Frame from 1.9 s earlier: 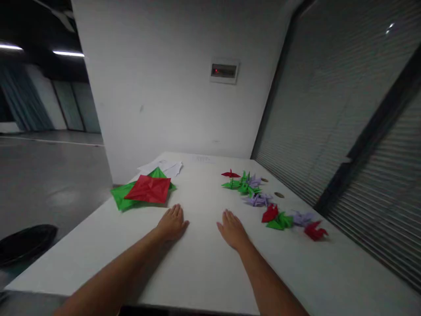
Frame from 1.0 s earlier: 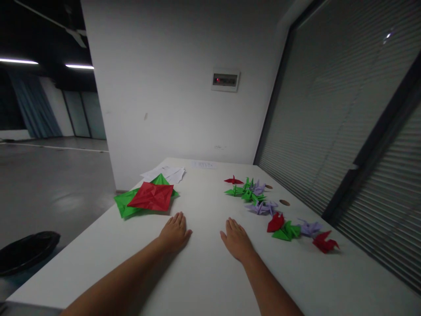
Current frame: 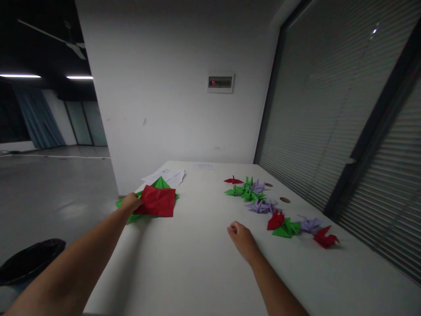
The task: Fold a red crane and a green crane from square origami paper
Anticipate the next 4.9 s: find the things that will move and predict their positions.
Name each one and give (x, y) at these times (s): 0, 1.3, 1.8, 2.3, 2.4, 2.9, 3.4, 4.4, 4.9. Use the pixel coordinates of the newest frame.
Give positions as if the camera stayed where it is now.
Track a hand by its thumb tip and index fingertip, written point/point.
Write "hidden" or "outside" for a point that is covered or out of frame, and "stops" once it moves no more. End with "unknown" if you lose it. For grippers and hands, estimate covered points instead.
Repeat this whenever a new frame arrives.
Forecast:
red square origami paper: (157, 201) (201, 233) (205, 225) (205, 225) (205, 225) (205, 222) (204, 224) stops
left hand: (143, 203)/(140, 202) (194, 235)/(198, 221) (201, 231)/(199, 216) (202, 231)/(200, 215) (201, 230)/(198, 215) (193, 223)/(193, 213) (195, 235)/(198, 223) (186, 225)/(190, 222) (185, 220)/(185, 220)
right hand: (230, 228)/(229, 231) (211, 239)/(210, 222) (219, 227)/(219, 219) (211, 232)/(214, 218) (211, 232)/(214, 217) (209, 231)/(215, 219) (220, 224)/(217, 213) (221, 229)/(218, 223) (223, 223)/(222, 226)

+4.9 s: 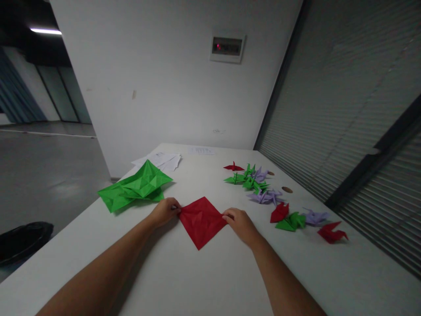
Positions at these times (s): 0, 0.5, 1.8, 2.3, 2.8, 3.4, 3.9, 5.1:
red square origami paper: (202, 220) (204, 215) (204, 222) (204, 222) (204, 221) (204, 222) (201, 220) (202, 207)
left hand: (180, 210)/(180, 211) (178, 197)/(176, 198) (195, 231)/(204, 221) (196, 231)/(204, 220) (199, 248)/(204, 219) (196, 239)/(204, 220) (194, 216)/(199, 212) (183, 199)/(184, 197)
right hand: (224, 216)/(222, 219) (231, 205)/(232, 210) (221, 216)/(219, 210) (214, 229)/(214, 212) (218, 224)/(219, 210) (219, 219)/(220, 207) (226, 208)/(226, 202) (225, 207)/(225, 211)

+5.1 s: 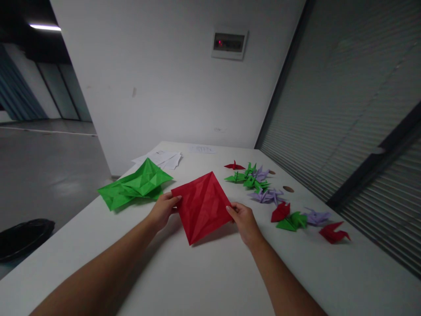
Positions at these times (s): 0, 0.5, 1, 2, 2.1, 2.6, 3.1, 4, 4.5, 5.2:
red square origami paper: (203, 206) (203, 217) (206, 213) (206, 213) (207, 214) (206, 219) (207, 201) (198, 201) (201, 199) (206, 216)
left hand: (183, 197)/(184, 195) (181, 207)/(177, 208) (181, 207)/(177, 206) (179, 204)/(177, 198) (179, 201)/(177, 199) (180, 204)/(178, 198) (177, 196)/(177, 198) (189, 215)/(190, 196) (185, 203)/(186, 204) (200, 242)/(206, 225)
right hand: (225, 206)/(225, 210) (225, 215)/(227, 218) (230, 213)/(232, 214) (232, 207)/(233, 210) (232, 208)/(233, 212) (231, 212)/(230, 207) (238, 204)/(238, 204) (224, 223)/(220, 229) (226, 226)/(222, 231) (216, 223)/(211, 207)

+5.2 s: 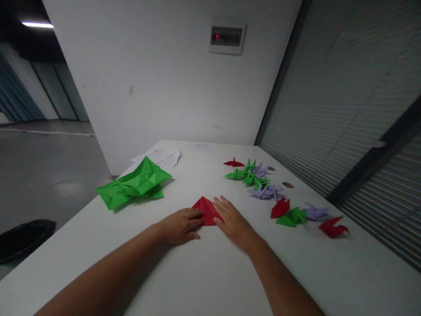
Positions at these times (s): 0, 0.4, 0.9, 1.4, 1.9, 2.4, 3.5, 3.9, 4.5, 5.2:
red square origami paper: (205, 213) (205, 214) (204, 214) (204, 208) (203, 220) stops
left hand: (199, 239)/(206, 222) (196, 241)/(203, 219) (186, 231)/(194, 214) (183, 219)/(192, 199) (195, 243)/(201, 226) (189, 231)/(195, 227) (186, 223)/(191, 211) (188, 223)/(192, 209) (186, 226)/(191, 211) (183, 219)/(190, 210)
right hand: (215, 220)/(210, 205) (206, 236)/(207, 213) (218, 224)/(216, 209) (222, 222)/(216, 201) (230, 212)/(217, 206) (217, 228)/(212, 221) (217, 226)/(215, 212) (216, 227)/(213, 212) (215, 231)/(214, 212) (218, 228)/(215, 211)

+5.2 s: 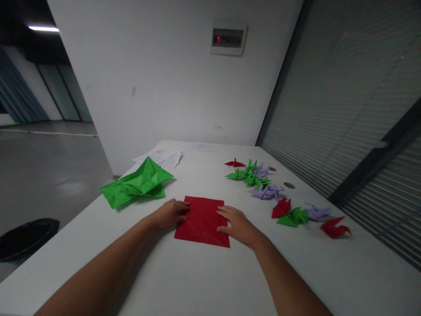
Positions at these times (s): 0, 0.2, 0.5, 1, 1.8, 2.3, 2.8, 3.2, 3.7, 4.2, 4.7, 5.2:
red square origami paper: (203, 219) (204, 221) (205, 221) (206, 203) (207, 210) (202, 224) (199, 229) (202, 230) (206, 223) (204, 222) (202, 221) (206, 222)
left hand: (184, 218)/(191, 209) (179, 214)/(192, 211) (183, 214)/(193, 212) (185, 204)/(190, 205) (188, 203)/(188, 206) (179, 213)/(185, 213) (176, 214)/(184, 217) (195, 220)/(204, 220) (199, 230)/(208, 215) (197, 230)/(198, 210) (185, 219)/(187, 204) (197, 235)/(204, 211)
right hand: (219, 227)/(216, 211) (230, 225)/(217, 211) (232, 225)/(217, 210) (227, 226)/(219, 209) (224, 208)/(225, 209) (222, 217)/(221, 218) (226, 225)/(214, 225) (226, 225)/(214, 226) (211, 230)/(207, 209) (210, 238)/(211, 213) (216, 237)/(217, 212) (214, 235)/(217, 212)

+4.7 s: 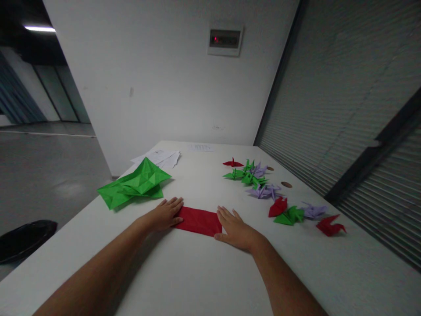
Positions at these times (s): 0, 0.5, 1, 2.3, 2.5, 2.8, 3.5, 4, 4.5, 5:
red square origami paper: (199, 221) (203, 221) (202, 221) (203, 214) (205, 218) (201, 218) (202, 223) (201, 230) (199, 231) (202, 220)
left hand: (182, 219)/(185, 204) (194, 235)/(201, 211) (189, 217)/(197, 212) (190, 206)/(191, 202) (186, 210)/(185, 211) (181, 214)/(181, 215) (179, 216)/(183, 216) (175, 215)/(183, 218) (188, 216)/(196, 218) (204, 246)/(206, 216)
right hand: (213, 237)/(215, 212) (211, 234)/(214, 212) (210, 238)/(216, 207) (216, 213)/(216, 210) (217, 217)/(217, 211) (218, 222)/(218, 209) (219, 221)/(217, 218) (218, 223)/(215, 227) (221, 228)/(213, 229) (200, 232)/(200, 212)

